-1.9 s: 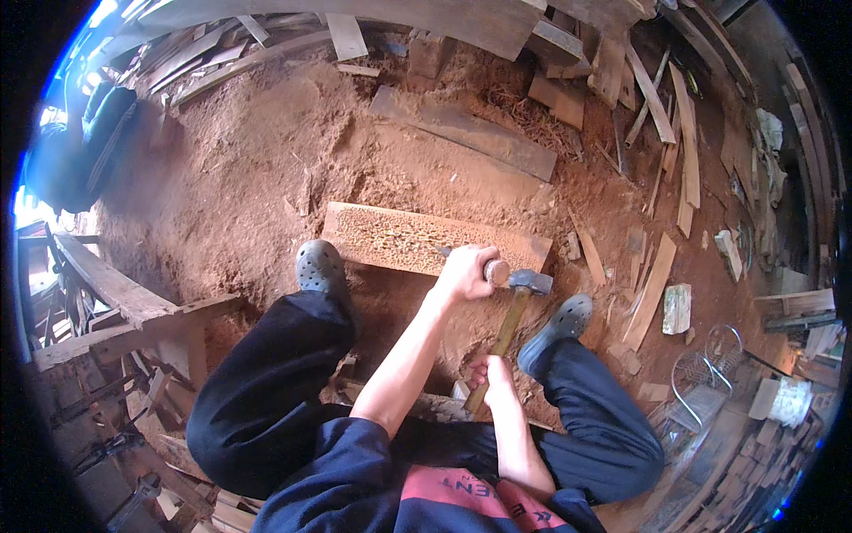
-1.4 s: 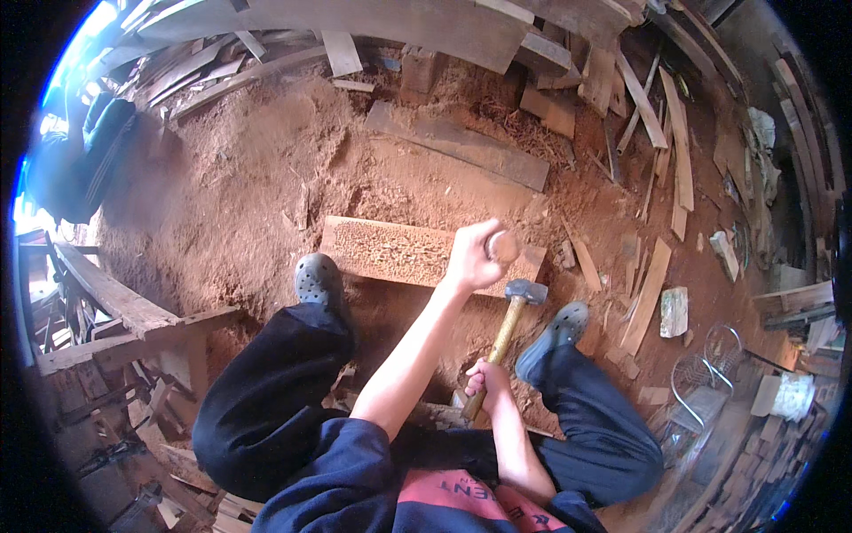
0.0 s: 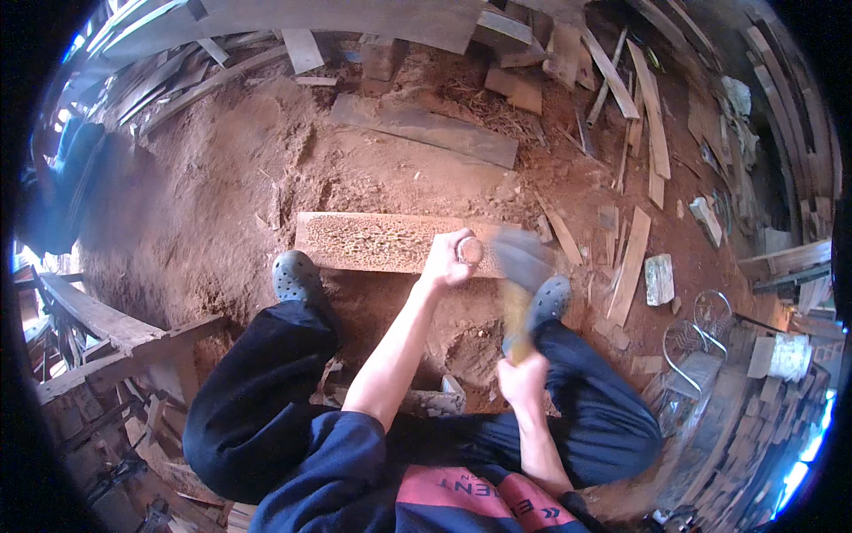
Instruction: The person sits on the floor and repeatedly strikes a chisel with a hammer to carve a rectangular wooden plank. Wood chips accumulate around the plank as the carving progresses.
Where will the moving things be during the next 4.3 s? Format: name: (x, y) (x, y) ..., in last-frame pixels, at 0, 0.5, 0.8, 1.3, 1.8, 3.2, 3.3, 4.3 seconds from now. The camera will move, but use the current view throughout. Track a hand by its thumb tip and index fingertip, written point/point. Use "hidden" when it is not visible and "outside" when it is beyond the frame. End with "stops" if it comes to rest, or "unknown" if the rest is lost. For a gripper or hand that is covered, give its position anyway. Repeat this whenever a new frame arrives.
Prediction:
wooden-handled chisel: (465, 249) (455, 244) (407, 233) (490, 242) (424, 223) (423, 231) (423, 229) (477, 239)
hammer with yellowish handle: (518, 296) (504, 301) (495, 311) (491, 311) (507, 299) (475, 266) (482, 267) (493, 307)
left hand: (474, 253)/(469, 246) (468, 253)/(465, 245) (430, 238)/(419, 229) (506, 261)/(502, 235) (439, 223)/(431, 220) (437, 228)/(431, 226) (436, 228)/(429, 225) (485, 245)/(481, 236)
right hand: (508, 357)/(515, 356) (476, 352)/(485, 349) (472, 349)/(481, 348) (469, 337)/(480, 350) (478, 358)/(491, 352) (470, 340)/(474, 339) (462, 347)/(473, 340) (461, 350)/(469, 348)

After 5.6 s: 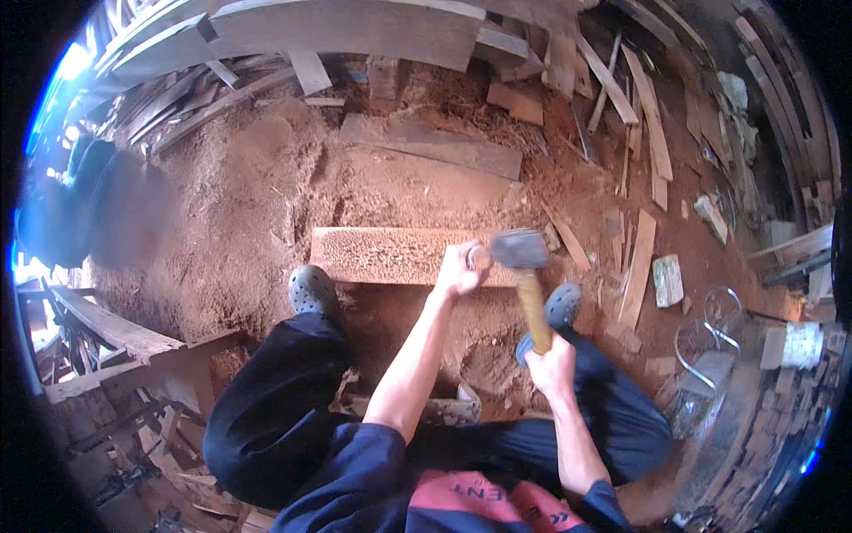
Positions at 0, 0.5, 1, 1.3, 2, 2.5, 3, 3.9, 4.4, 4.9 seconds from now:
wooden-handled chisel: (474, 259) (463, 256) (474, 255) (470, 255) (499, 275) (422, 234) (475, 260) (513, 258) (491, 242) (491, 237)
hammer with yellowish handle: (528, 290) (511, 291) (545, 281) (518, 297) (497, 327) (494, 315) (492, 314) (499, 314) (502, 312) (661, 316)
left hand: (486, 268)/(483, 259) (483, 267)/(478, 257) (482, 264)/(477, 256) (483, 267)/(476, 259) (503, 274)/(500, 269) (444, 241)/(432, 229) (483, 273)/(482, 262) (516, 265)/(514, 253) (510, 255)/(496, 246) (501, 245)/(494, 239)
right hand: (533, 348)/(539, 338) (538, 339)/(541, 331) (531, 343)/(536, 338) (497, 351)/(504, 346) (475, 357)/(482, 355) (475, 354)/(473, 358) (468, 349)/(474, 351) (479, 326)/(487, 341) (480, 351)/(488, 348) (571, 332)/(584, 338)

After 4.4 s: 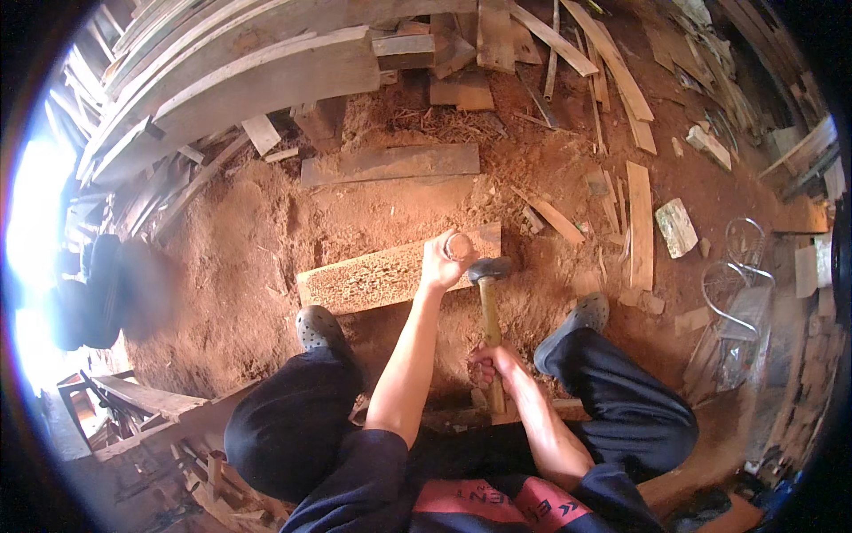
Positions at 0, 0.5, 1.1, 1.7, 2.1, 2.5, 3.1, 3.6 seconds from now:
wooden-handled chisel: (455, 248) (454, 243) (450, 247) (448, 253) (417, 253) (463, 255) (493, 275) (436, 242)
hammer with yellowish handle: (490, 313) (645, 289) (492, 280) (491, 288) (494, 306) (493, 316) (493, 327) (494, 318)
left hand: (478, 256)/(462, 250) (466, 248)/(459, 243) (463, 244)/(457, 242) (464, 253)/(459, 242) (439, 252)/(430, 245) (463, 258)/(458, 255) (502, 283)/(500, 265) (472, 243)/(451, 245)
right hand: (475, 357)/(484, 352) (543, 328)/(558, 331) (519, 331)/(528, 329) (498, 344)/(507, 342) (487, 355)/(489, 356) (477, 360)/(478, 361) stops

